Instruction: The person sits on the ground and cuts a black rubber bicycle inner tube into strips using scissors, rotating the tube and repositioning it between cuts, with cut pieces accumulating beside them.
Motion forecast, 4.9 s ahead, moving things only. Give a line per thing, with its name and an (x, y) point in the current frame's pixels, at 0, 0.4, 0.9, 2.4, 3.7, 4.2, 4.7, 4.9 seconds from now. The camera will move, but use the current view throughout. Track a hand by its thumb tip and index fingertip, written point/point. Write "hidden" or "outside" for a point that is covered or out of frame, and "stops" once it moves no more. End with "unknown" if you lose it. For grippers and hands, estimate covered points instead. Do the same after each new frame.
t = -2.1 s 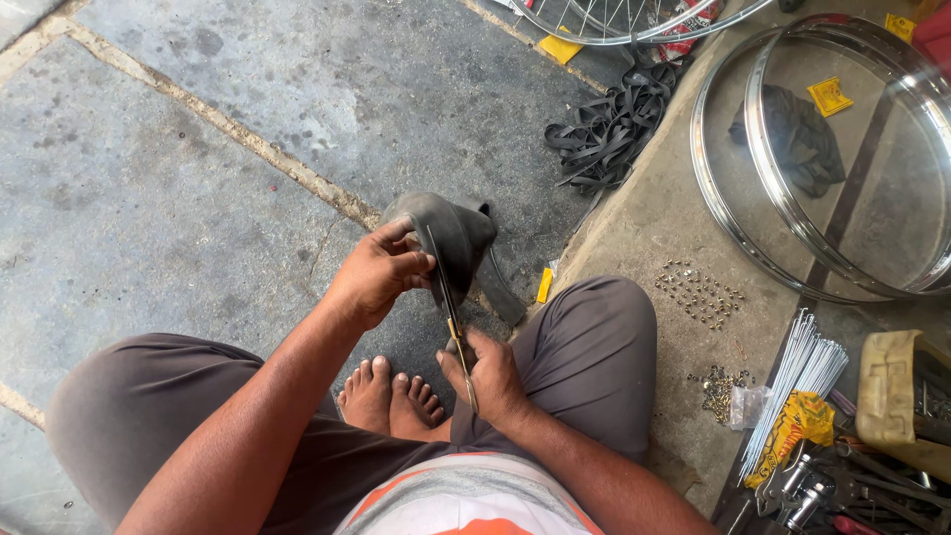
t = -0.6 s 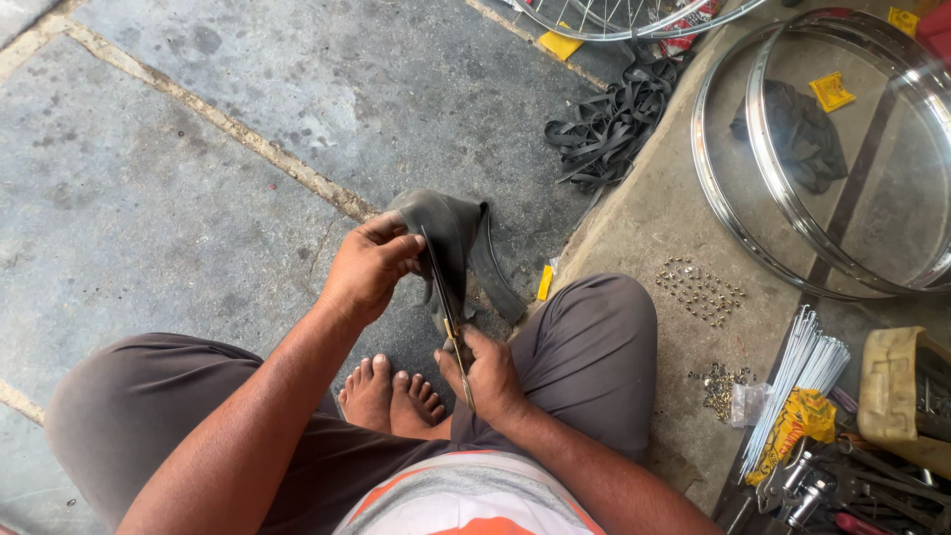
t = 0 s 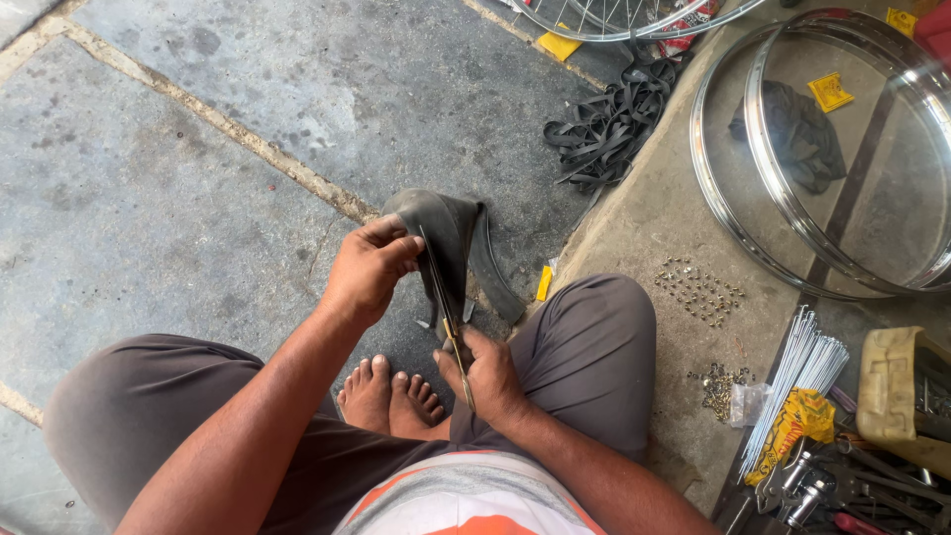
left hand: (420, 244)/(430, 227) (433, 263)/(436, 223) (435, 263)/(442, 222) (435, 266)/(437, 214) (435, 262)/(440, 232) (427, 254)/(426, 235) (419, 243)/(423, 226) (430, 258)/(437, 233)

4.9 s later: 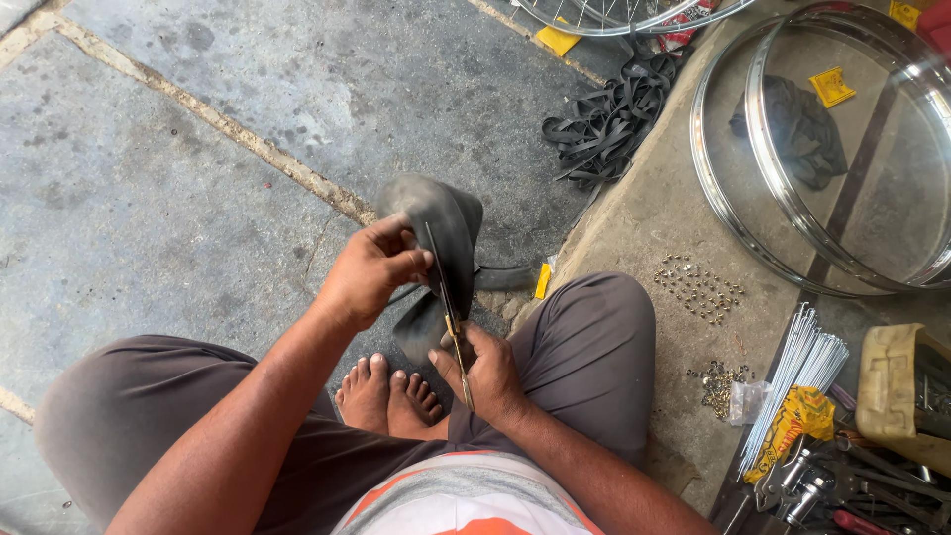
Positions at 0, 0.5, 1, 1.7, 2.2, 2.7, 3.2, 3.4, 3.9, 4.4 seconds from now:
left hand: (428, 256)/(434, 231) (414, 238)/(421, 218) (427, 255)/(433, 223) (424, 255)/(429, 222) (431, 264)/(436, 221) (433, 263)/(437, 219) (417, 238)/(422, 218) (432, 262)/(436, 219) (423, 252)/(429, 222) (419, 239)/(427, 224)

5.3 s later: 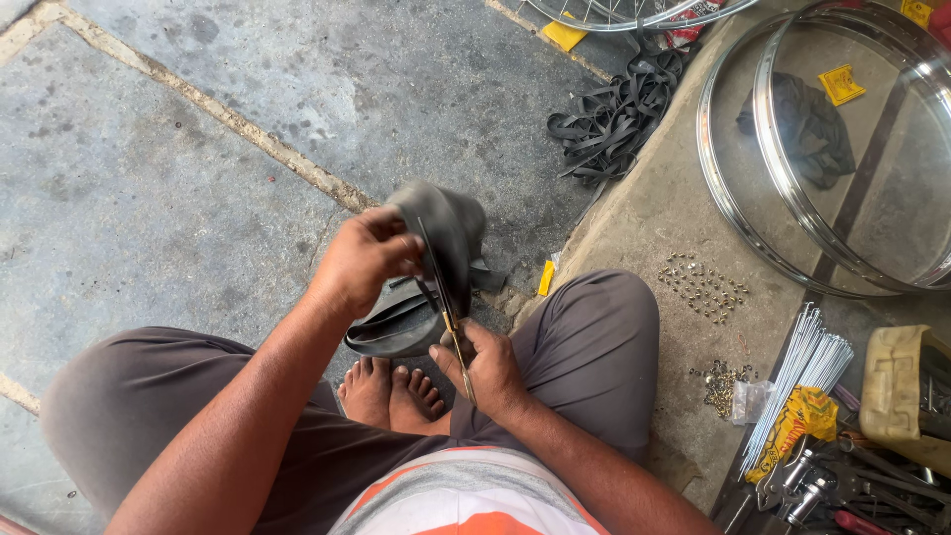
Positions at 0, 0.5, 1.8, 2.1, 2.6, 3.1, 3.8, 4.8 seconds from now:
left hand: (418, 241)/(428, 223) (418, 239)/(427, 221) (431, 258)/(432, 213) (420, 233)/(426, 205) (423, 247)/(428, 207) (433, 262)/(436, 209) (429, 254)/(435, 212) (420, 241)/(430, 217)

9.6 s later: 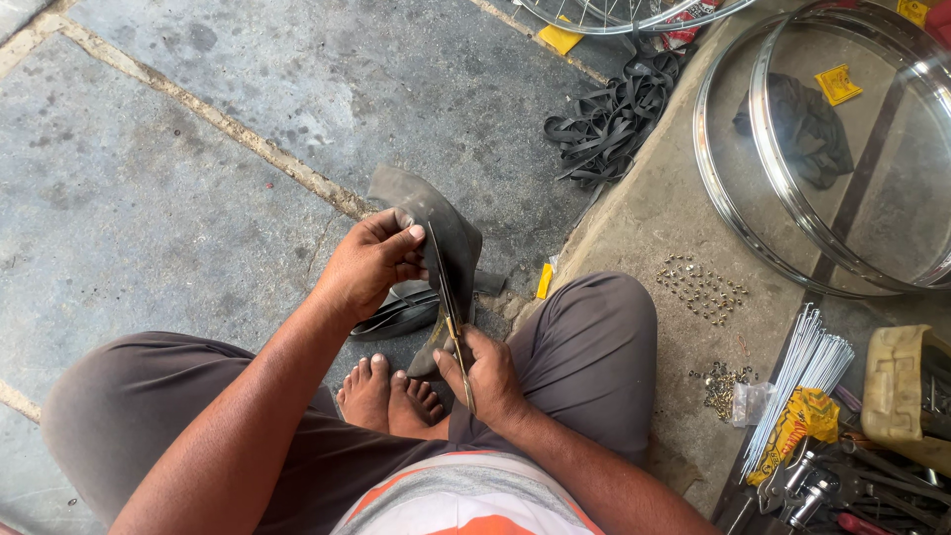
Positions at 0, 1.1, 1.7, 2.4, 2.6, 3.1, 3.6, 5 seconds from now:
left hand: (418, 228)/(421, 235) (417, 218)/(423, 224) (415, 217)/(432, 230) (427, 232)/(437, 243) (421, 225)/(430, 239) (433, 239)/(438, 255) (419, 220)/(429, 227) (429, 229)/(439, 237)

